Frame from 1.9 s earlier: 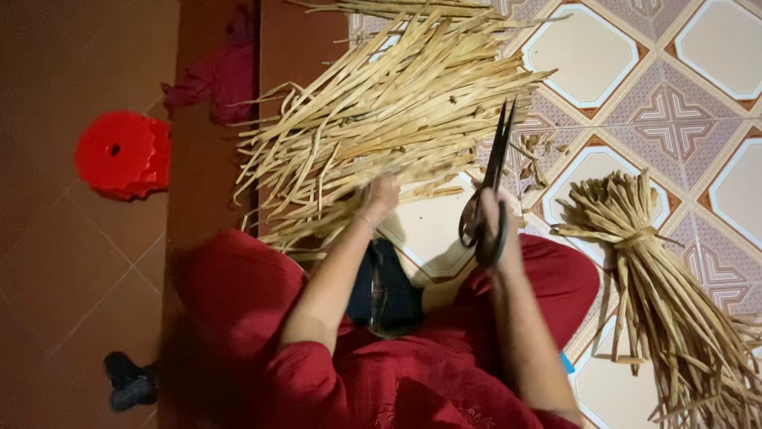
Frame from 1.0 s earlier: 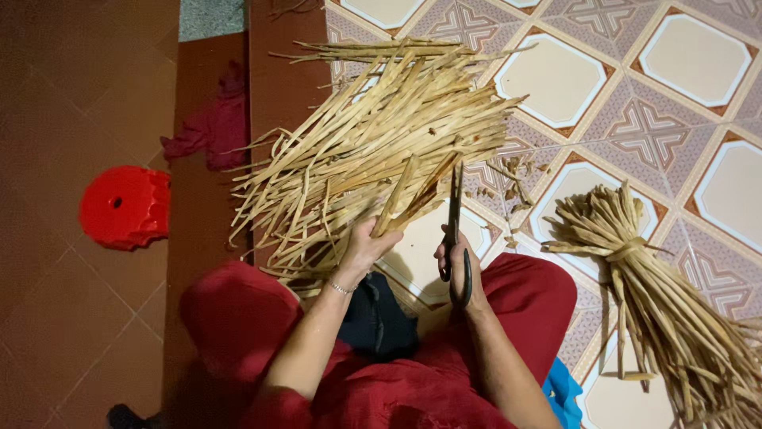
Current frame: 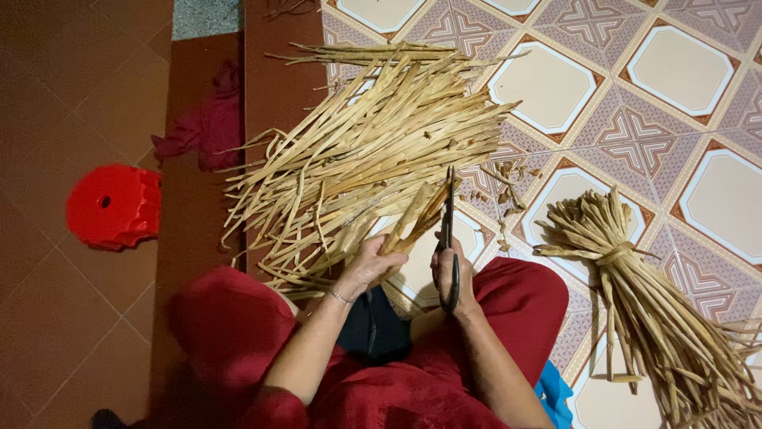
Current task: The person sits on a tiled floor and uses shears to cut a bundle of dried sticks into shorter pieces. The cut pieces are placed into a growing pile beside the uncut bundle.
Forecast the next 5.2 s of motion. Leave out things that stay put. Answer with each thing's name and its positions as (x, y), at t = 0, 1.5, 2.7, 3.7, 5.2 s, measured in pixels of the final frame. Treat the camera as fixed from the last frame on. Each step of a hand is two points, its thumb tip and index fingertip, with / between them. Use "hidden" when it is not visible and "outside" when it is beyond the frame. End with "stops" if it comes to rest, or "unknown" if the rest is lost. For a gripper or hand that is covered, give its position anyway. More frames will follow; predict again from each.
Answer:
black metal shears: (449, 242) (476, 234) (458, 242) (478, 241) (486, 229)
bunch of trimmed dried stalks: (379, 250) (367, 239) (382, 242) (347, 223) (403, 244)
left hand: (407, 259)/(398, 255) (396, 229)/(391, 224) (404, 240)/(395, 247) (368, 203)/(373, 205) (431, 244)/(426, 246)
right hand: (448, 248)/(439, 233) (482, 237)/(462, 233) (460, 251)/(445, 233) (488, 241)/(464, 241) (456, 237)/(472, 218)

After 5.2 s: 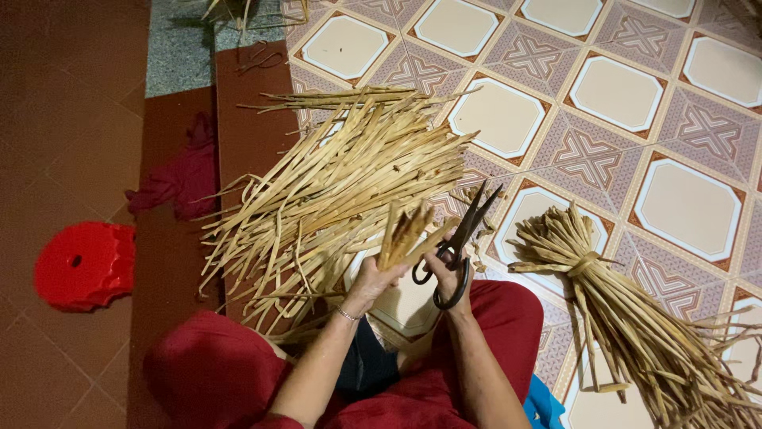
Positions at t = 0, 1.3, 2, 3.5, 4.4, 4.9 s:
black metal shears: (457, 245) (435, 257) (452, 256) (459, 249) (426, 260) (425, 261)
bunch of trimmed dried stalks: (381, 268) (381, 262) (322, 257) (379, 281) (367, 265) (367, 268)
left hand: (408, 266)/(403, 268) (401, 258)/(399, 260) (353, 227)/(350, 232) (404, 279)/(404, 280) (392, 263)/(387, 254) (390, 265)/(387, 259)
right hand: (430, 256)/(443, 237) (437, 261)/(423, 258) (455, 254)/(438, 255) (429, 262)/(445, 264) (425, 272)/(421, 253) (424, 270)/(421, 256)

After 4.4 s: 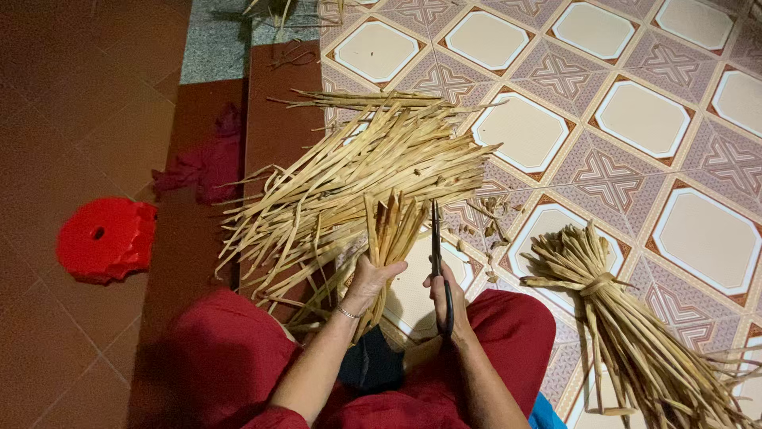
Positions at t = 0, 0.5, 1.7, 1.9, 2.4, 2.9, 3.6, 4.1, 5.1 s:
black metal shears: (438, 265) (437, 266) (438, 270) (455, 271) (478, 273) (471, 270) (479, 260) (482, 257) (440, 269)
bunch of trimmed dried stalks: (380, 265) (379, 267) (370, 264) (369, 260) (331, 253) (365, 266) (397, 278) (394, 277) (381, 261)
left hand: (405, 265)/(400, 256) (402, 267)/(400, 260) (396, 262)/(386, 259) (396, 259)/(377, 249) (360, 219)/(356, 213) (394, 252)/(396, 238) (424, 284)/(422, 270) (419, 283)/(416, 274) (405, 249)/(400, 245)
right hand: (437, 276)/(434, 257) (436, 275)/(433, 261) (440, 275)/(430, 275) (458, 269)/(442, 270) (496, 269)/(464, 262) (482, 266)/(459, 266) (448, 266)/(458, 257) (452, 267)/(467, 238) (446, 276)/(428, 261)

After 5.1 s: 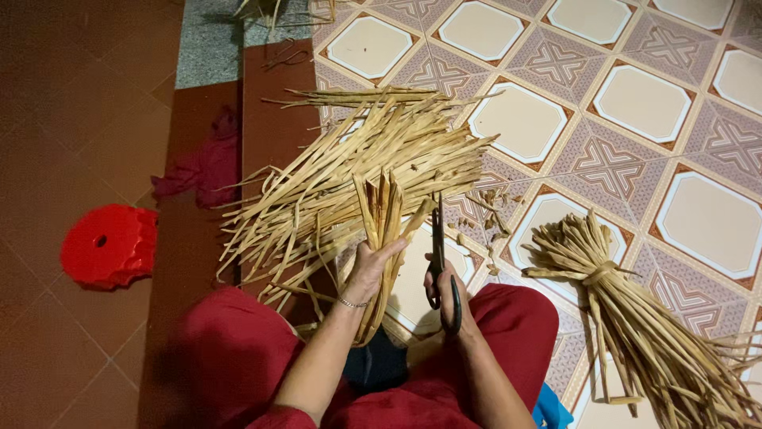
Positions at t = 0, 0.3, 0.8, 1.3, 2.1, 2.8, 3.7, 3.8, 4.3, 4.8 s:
black metal shears: (439, 262) (437, 261) (436, 261) (465, 256) (461, 258) (473, 245) (442, 253) (442, 253) (440, 253) (440, 245)
bunch of trimmed dried stalks: (380, 256) (381, 256) (382, 258) (357, 234) (382, 246) (394, 268) (380, 250) stops
left hand: (404, 243)/(399, 239) (404, 246)/(400, 243) (406, 249)/(399, 244) (379, 234)/(373, 221) (400, 247)/(393, 238) (420, 267)/(415, 256) (404, 239)/(401, 232) stops
right hand: (446, 269)/(428, 254) (437, 268)/(430, 253) (436, 268)/(429, 260) (475, 252)/(451, 258) (450, 251)/(448, 269) (443, 253)/(449, 251) (441, 260)/(434, 248) (440, 260)/(434, 247) (438, 262)/(437, 249) (431, 249)/(441, 251)

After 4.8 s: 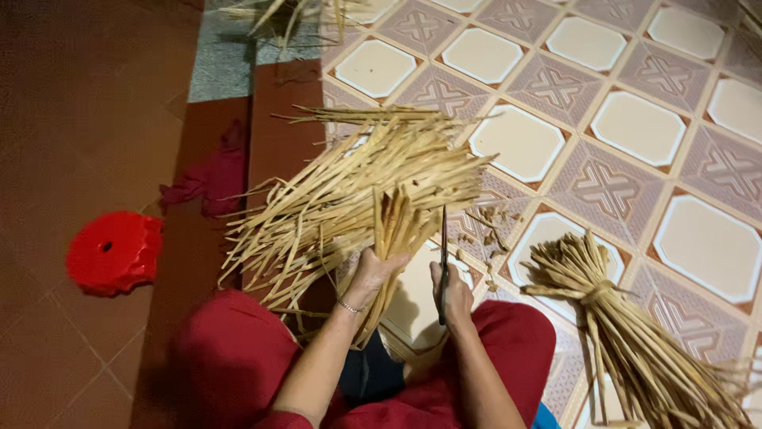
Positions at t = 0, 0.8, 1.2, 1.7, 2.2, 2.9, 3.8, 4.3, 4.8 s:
black metal shears: (443, 265) (420, 276) stops
bunch of trimmed dried stalks: (383, 265) (406, 268) (422, 276) (413, 267) (384, 215) (331, 161) (407, 229) (474, 236) (655, 341)
left hand: (408, 257)/(405, 249) (426, 275)/(423, 255) (434, 307)/(424, 255) (432, 276)/(424, 247) (422, 187)/(420, 180) (279, 101)/(284, 104) (335, 193)/(346, 197) (415, 240)/(407, 200) (416, 253)/(410, 230)
right hand: (434, 268)/(444, 271) (467, 246)/(457, 231) (437, 247)/(451, 232) (456, 220)/(459, 178) (396, 269)/(417, 193) (440, 237)/(443, 217) (458, 284)/(487, 212) (498, 247)/(491, 216) (648, 303)/(644, 285)

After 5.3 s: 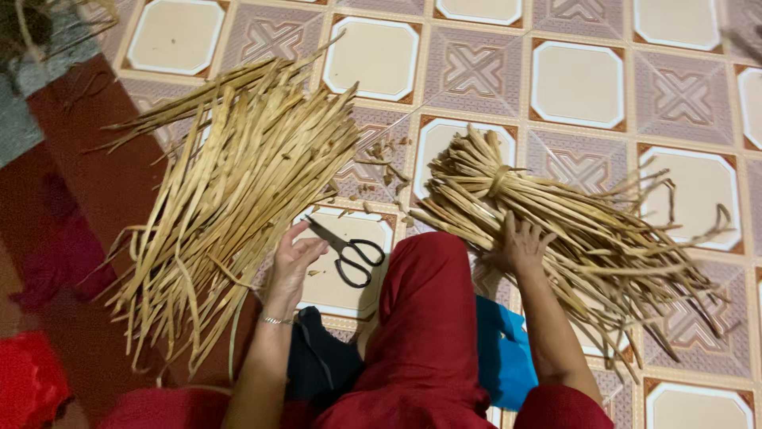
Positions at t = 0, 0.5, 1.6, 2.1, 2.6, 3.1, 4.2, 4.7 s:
black metal shears: (344, 249) (344, 249) (344, 245) (345, 249) (344, 239) (395, 208) (364, 215) (359, 219)
bunch of trimmed dried stalks: (530, 260) (504, 237) stops
handful of long dried stalks: hidden hidden (269, 229) (285, 232) (231, 185) (245, 244) (291, 270) (291, 270)
left hand: (325, 247)/(307, 223) (295, 243)/(286, 237) (288, 251)/(254, 224) (285, 251)/(279, 239) (251, 171)/(248, 164) (228, 264)/(227, 238) (295, 222)/(289, 215) (301, 244)/(303, 234)
right hand: (492, 252)/(510, 211) (473, 229)/(492, 212) (357, 272)/(354, 242) (351, 260)/(364, 242) (346, 239)/(353, 238) (414, 191)/(398, 201) (373, 210)/(365, 221) (368, 220)/(356, 207)

